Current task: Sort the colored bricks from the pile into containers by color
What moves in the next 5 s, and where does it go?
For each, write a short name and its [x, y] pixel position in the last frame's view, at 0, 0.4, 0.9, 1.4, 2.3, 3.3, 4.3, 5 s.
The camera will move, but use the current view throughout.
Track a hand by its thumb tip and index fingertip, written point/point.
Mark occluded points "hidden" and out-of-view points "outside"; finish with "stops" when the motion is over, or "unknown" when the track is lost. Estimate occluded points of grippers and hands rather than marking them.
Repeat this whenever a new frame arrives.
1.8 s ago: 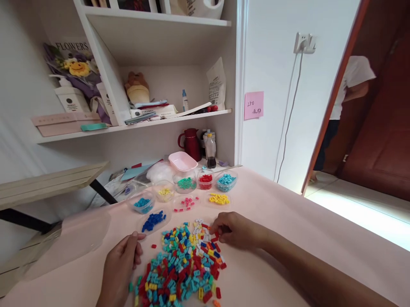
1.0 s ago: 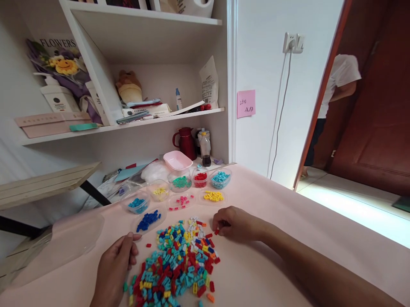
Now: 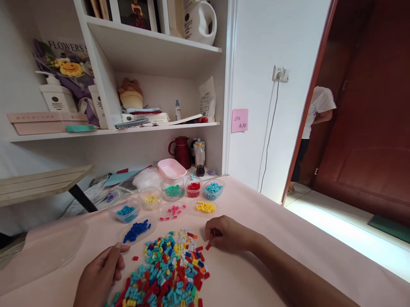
small red brick: [208, 246] [211, 252] [212, 254] [207, 232] hidden hidden hidden hidden
small red brick: [199, 249] [199, 249] [199, 249] [199, 249] [199, 249] [209, 249] [211, 254] [206, 243]
right hand: [214, 246]/[208, 244] [217, 256]/[214, 253] [219, 263]/[211, 256] [212, 234]/[207, 233] [205, 241]/[203, 241] [212, 248]/[216, 249] [220, 257]/[210, 250] [209, 251]/[204, 246]

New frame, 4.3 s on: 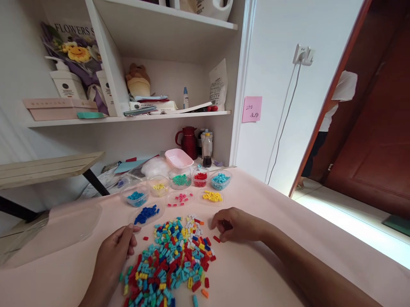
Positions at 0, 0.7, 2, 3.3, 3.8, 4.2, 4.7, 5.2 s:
small red brick: [217, 239] [212, 229] hidden hidden hidden hidden hidden hidden
small red brick: hidden hidden [207, 242] [210, 240] [210, 234] [210, 229] [204, 198] hidden
right hand: [225, 242]/[216, 236] [215, 236]/[210, 231] [214, 247]/[206, 237] [217, 243]/[208, 239] [216, 241]/[208, 238] [215, 234]/[210, 231] [208, 200]/[204, 198] [207, 182]/[204, 185]

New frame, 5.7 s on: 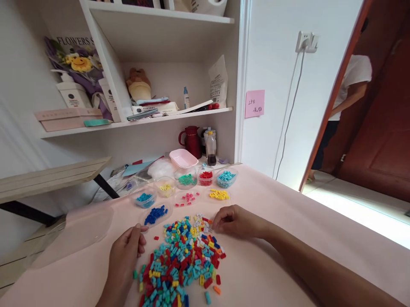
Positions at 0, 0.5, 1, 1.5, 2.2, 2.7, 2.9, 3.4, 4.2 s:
small red brick: hidden hidden hidden [221, 239] [219, 234] [216, 231] [217, 231] [218, 231] [229, 230]
right hand: [217, 231]/[213, 231] [222, 240]/[215, 239] [224, 257]/[210, 239] [225, 226]/[211, 228] [226, 233]/[222, 236] [222, 231]/[211, 229] [224, 234]/[214, 232] [224, 237]/[213, 231] [234, 224]/[226, 226]

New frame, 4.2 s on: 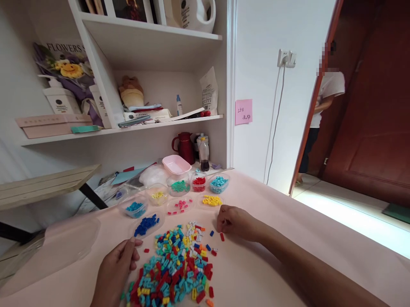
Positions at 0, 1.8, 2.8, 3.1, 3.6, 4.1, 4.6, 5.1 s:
small red brick: [222, 237] [214, 226] [208, 220] [204, 175] hidden hidden hidden hidden
right hand: [227, 230]/[219, 233] [218, 232]/[211, 229] [208, 222]/[205, 220] [204, 178]/[202, 175] [210, 192]/[208, 195] [222, 254]/[216, 251] [217, 244]/[210, 242] [221, 256]/[212, 256]

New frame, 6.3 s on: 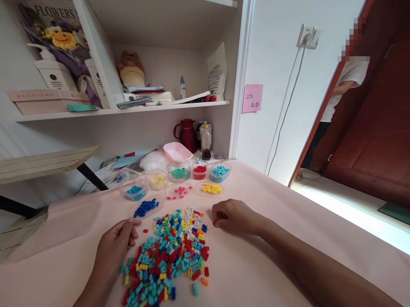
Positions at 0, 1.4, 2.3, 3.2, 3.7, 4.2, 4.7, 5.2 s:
pile of mixed colored bricks: [168, 254] [168, 254] [168, 254] [168, 254] [168, 254] [171, 255] [175, 255] [176, 265]
left hand: [137, 219]/[140, 223] [134, 219]/[139, 225] [131, 219]/[139, 223] [98, 224]/[108, 225] [102, 269]/[107, 237] [161, 303]/[142, 261] [197, 305]/[181, 249] [147, 256]/[142, 237]
right hand: [219, 225]/[219, 225] [216, 219]/[212, 218] [202, 177]/[201, 180] [206, 216]/[199, 215] [205, 217]/[198, 216] [204, 214]/[198, 216] stops

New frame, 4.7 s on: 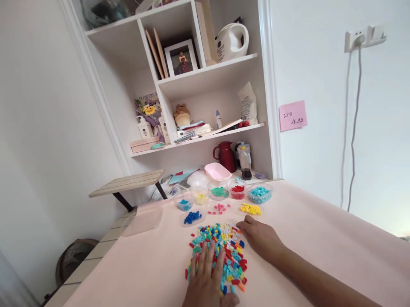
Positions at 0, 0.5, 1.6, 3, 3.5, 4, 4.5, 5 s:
pile of mixed colored bricks: [218, 256] [218, 261] [219, 261] [217, 222] [227, 243] [219, 251] stops
left hand: [237, 301]/[223, 253] [198, 245]/[193, 234] outside/[200, 250] unknown
right hand: [244, 230]/[238, 230] [243, 229]/[238, 230] [244, 227]/[239, 228] [228, 238]/[218, 229] [239, 220]/[233, 224] [241, 227]/[232, 218] [237, 229]/[229, 222] [241, 232]/[233, 229]

